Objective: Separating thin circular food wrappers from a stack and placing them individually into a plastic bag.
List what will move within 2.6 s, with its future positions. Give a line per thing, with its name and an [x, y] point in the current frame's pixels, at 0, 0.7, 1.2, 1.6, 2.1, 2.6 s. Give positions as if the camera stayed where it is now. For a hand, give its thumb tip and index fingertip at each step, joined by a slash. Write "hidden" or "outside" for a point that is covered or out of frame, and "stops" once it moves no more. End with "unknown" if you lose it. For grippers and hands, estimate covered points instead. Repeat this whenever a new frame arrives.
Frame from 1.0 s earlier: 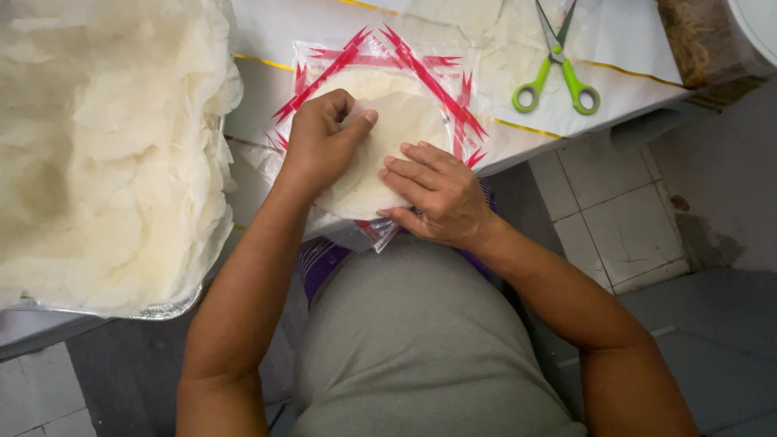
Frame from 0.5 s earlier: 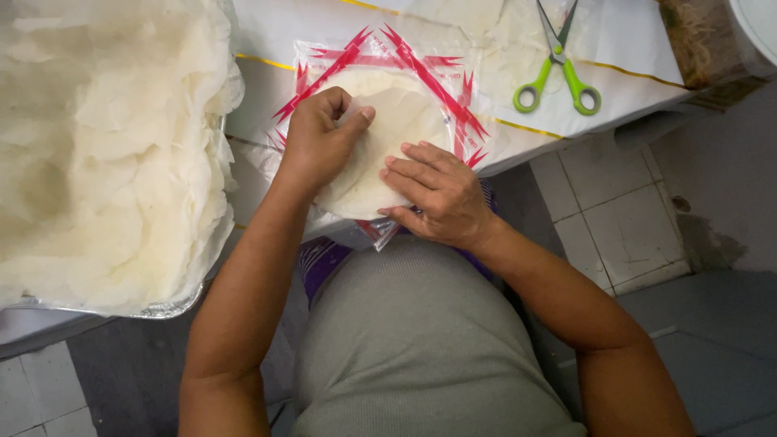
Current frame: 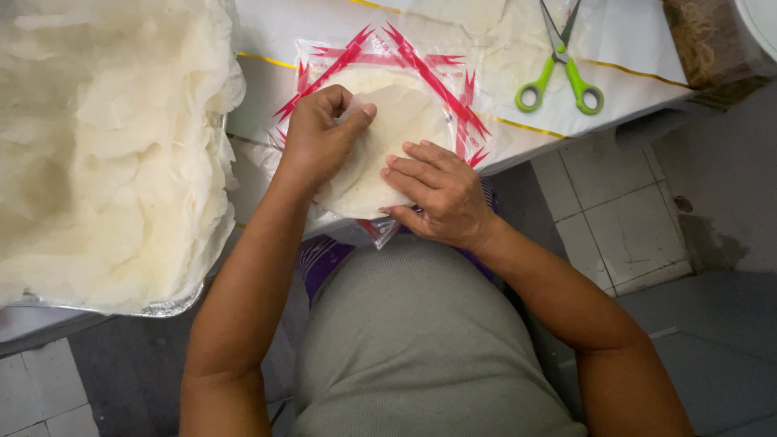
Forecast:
right hand: [380, 209]/[383, 176] [381, 209]/[384, 175] [379, 212]/[382, 175] [380, 214]/[382, 175] [380, 213]/[383, 175] [401, 194]/[412, 155]

